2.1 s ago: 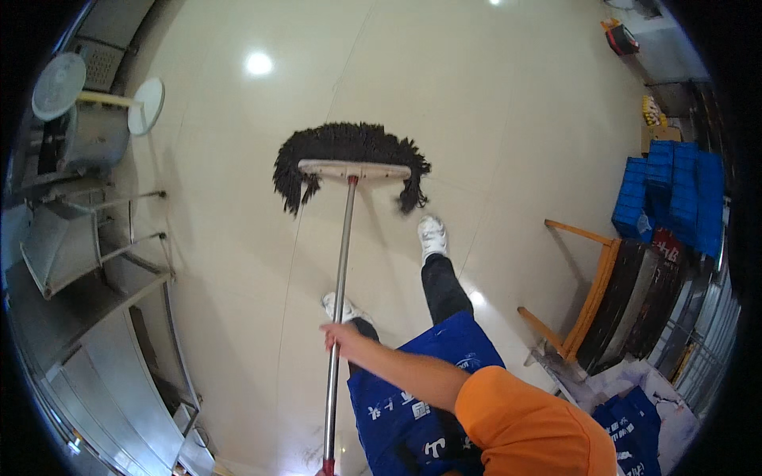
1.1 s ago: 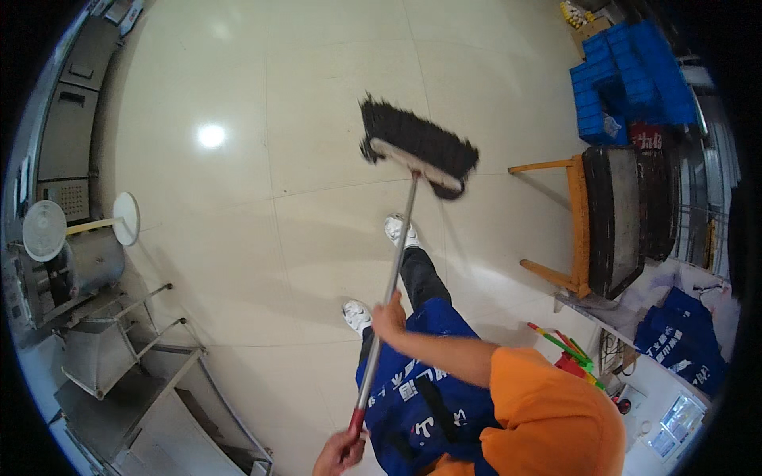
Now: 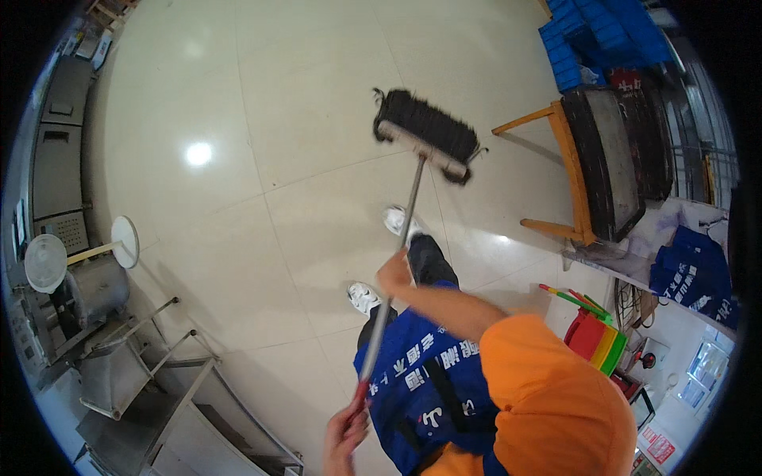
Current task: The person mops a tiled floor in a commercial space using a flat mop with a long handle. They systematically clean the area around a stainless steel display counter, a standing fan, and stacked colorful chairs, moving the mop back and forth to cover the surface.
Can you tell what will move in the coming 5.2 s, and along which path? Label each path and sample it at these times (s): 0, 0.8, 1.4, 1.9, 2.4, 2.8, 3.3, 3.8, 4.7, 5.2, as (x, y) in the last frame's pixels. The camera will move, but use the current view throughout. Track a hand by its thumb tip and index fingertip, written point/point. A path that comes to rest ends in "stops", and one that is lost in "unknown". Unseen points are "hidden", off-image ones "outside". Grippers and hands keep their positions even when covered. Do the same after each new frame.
flat mop with long metal handle: (423, 158) (510, 190) (471, 215) (466, 211) (562, 160) (552, 168) (536, 164) (486, 195) (482, 207) (522, 221)
left hand: (355, 409)/(362, 410) (379, 331)/(372, 341) (324, 427)/(325, 414) (239, 456)/(235, 453) (428, 375)/(421, 349) (527, 264)/(516, 264) (484, 302)/(479, 323) (405, 404)/(409, 418) outside (478, 420)/(485, 413)
right hand: (381, 269)/(401, 250) (429, 233)/(428, 236) (395, 286)/(394, 293) (373, 301)/(373, 305) (499, 216)/(499, 221) (535, 184)/(540, 185) (501, 230)/(508, 232) (442, 290)/(455, 285) (421, 328)/(424, 327) (471, 283)/(473, 284)

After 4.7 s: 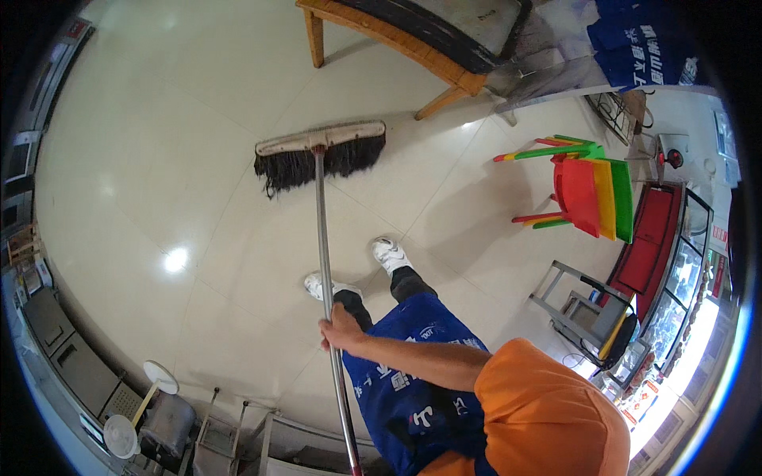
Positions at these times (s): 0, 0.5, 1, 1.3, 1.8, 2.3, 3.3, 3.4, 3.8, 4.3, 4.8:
flat mop with long metal handle: (319, 155) (352, 140) (359, 285) (377, 287) (488, 233) (556, 144) (439, 272) (434, 271) (462, 256) (466, 235) (363, 270)
left hand: outside (429, 398)/(439, 384) outside/(438, 465) outside outside (524, 357)/(544, 307) outside outside outside/(401, 473) outside/(460, 467) outside/(372, 475)
right hand: (322, 322)/(330, 317) (370, 233)/(380, 229) (394, 369)/(400, 361) (386, 393)/(390, 388) (432, 352)/(433, 348) (477, 177)/(476, 181) (392, 335)/(400, 333) (389, 335)/(396, 333) (406, 335)/(413, 337) (431, 295)/(433, 300) (386, 316)/(390, 318)

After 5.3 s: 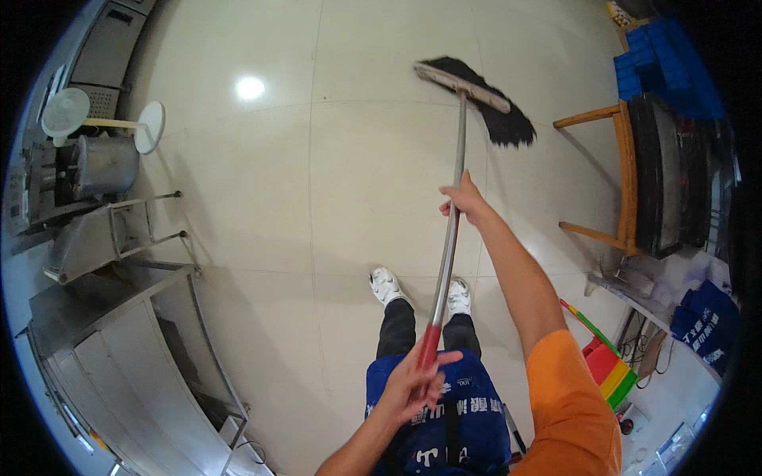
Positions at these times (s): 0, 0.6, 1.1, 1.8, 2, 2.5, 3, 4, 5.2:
flat mop with long metal handle: (462, 98) (442, 219) (465, 213) (366, 161) (346, 260) (336, 272) (224, 218) (199, 274) (238, 389)
left hand: (432, 350)/(439, 333) outside outside/(424, 475) (380, 378)/(388, 378) outside outside (302, 362)/(305, 362) (301, 468)/(300, 463) outside
right hand: (442, 185)/(455, 179) (393, 356)/(411, 344) (429, 349)/(438, 342) (390, 271)/(405, 258) (351, 412)/(362, 404) (354, 412)/(361, 409) (283, 236)/(304, 214) (284, 342)/(293, 336) (289, 454)/(292, 454)

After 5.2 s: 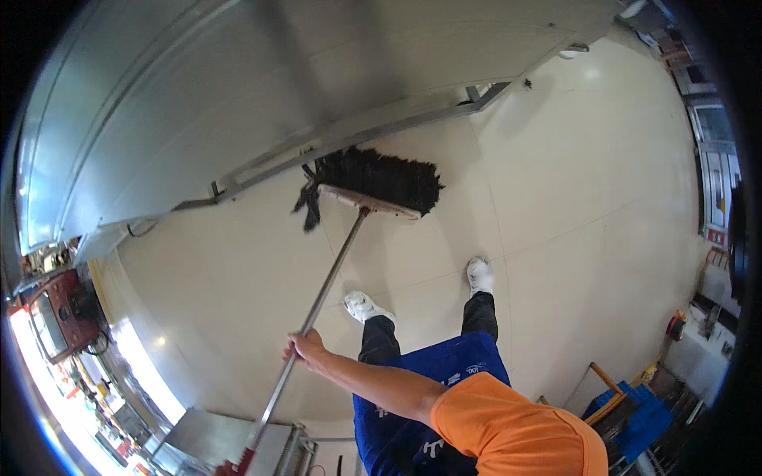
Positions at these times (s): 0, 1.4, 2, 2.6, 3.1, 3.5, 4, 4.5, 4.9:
flat mop with long metal handle: (363, 214) (307, 198) (426, 142) (264, 226) (281, 236) (469, 208) (545, 240) (376, 295) (369, 284)
left hand: (232, 466)/(234, 468) (173, 439)/(173, 444) (331, 379)/(318, 377) (214, 438)/(220, 438) (136, 416)/(135, 413) (237, 369)/(230, 355) (414, 373)/(403, 374) (192, 434)/(189, 427) (218, 425)/(213, 414)
right hand: (288, 335)/(291, 338) (235, 311)/(237, 317) (393, 234)/(397, 240) (256, 326)/(270, 326) (199, 325)/(200, 328) (360, 246)/(355, 250) (471, 289)/(476, 291) (262, 352)/(264, 359) (255, 363)/(261, 363)

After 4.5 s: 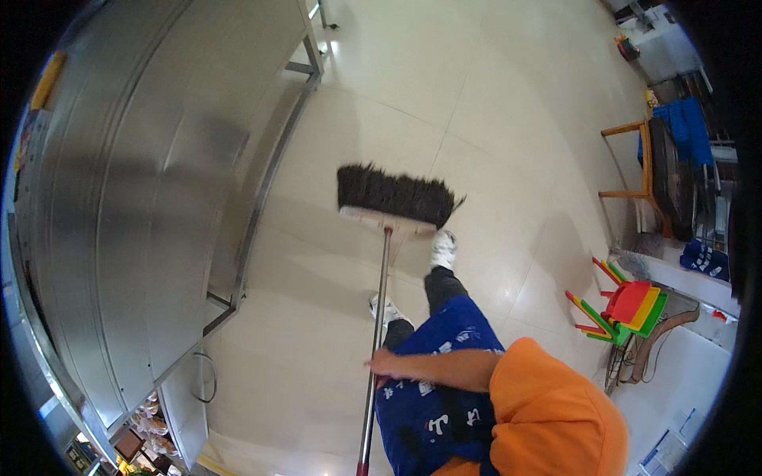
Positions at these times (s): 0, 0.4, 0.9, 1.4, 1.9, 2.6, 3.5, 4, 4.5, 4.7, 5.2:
flat mop with long metal handle: (388, 233) (377, 233) (469, 63) (517, 53) (517, 162) (489, 172) (571, 162) (512, 261) (591, 196) (618, 182) (608, 211)
left hand: outside (377, 447)/(367, 444) (510, 213)/(495, 213) (533, 144)/(536, 162) (471, 351)/(470, 376) (501, 378)/(499, 375) (535, 295)/(537, 313) (444, 435)/(440, 429) (568, 338)/(570, 339) (599, 272)/(599, 279) (569, 324)/(567, 333)
right hand: (362, 364)/(370, 368) (366, 377)/(371, 374) (450, 146)/(452, 143) (506, 125)/(508, 131) (460, 302)/(468, 308) (468, 285)/(469, 292) (531, 237)/(535, 237) (451, 370)/(450, 374) (544, 255)/(545, 258) (577, 217)/(581, 216) (560, 272)/(564, 269)

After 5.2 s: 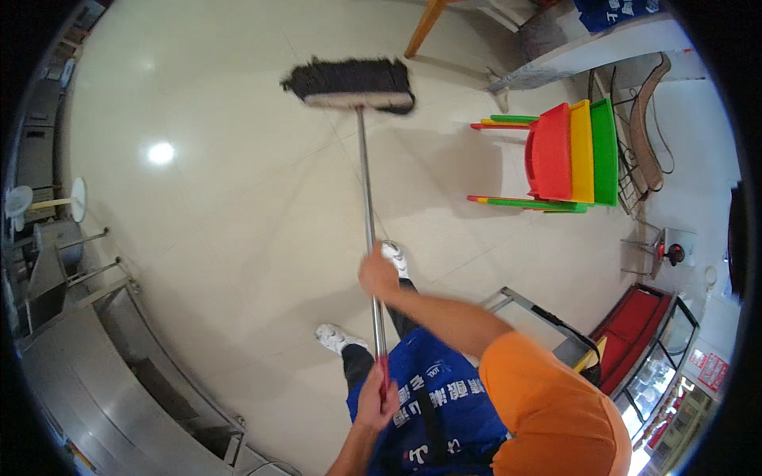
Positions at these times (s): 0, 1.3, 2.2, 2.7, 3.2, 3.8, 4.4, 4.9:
flat mop with long metal handle: (360, 112) (413, 131) (382, 108) (311, 305) (311, 288) (355, 97) (434, 78) (450, 87)
left hand: (376, 371)/(389, 376) (380, 396)/(389, 408) (409, 342)/(414, 349) outside outside (410, 314)/(421, 310) (535, 276)/(549, 290) (512, 297)/(527, 313)
right hand: (365, 265)/(378, 246) (393, 248)/(408, 236) (402, 180)/(415, 177) (316, 408)/(330, 388) (321, 407)/(330, 396) (387, 170)/(400, 169) (487, 164)/(489, 160) (473, 162)/(481, 161)

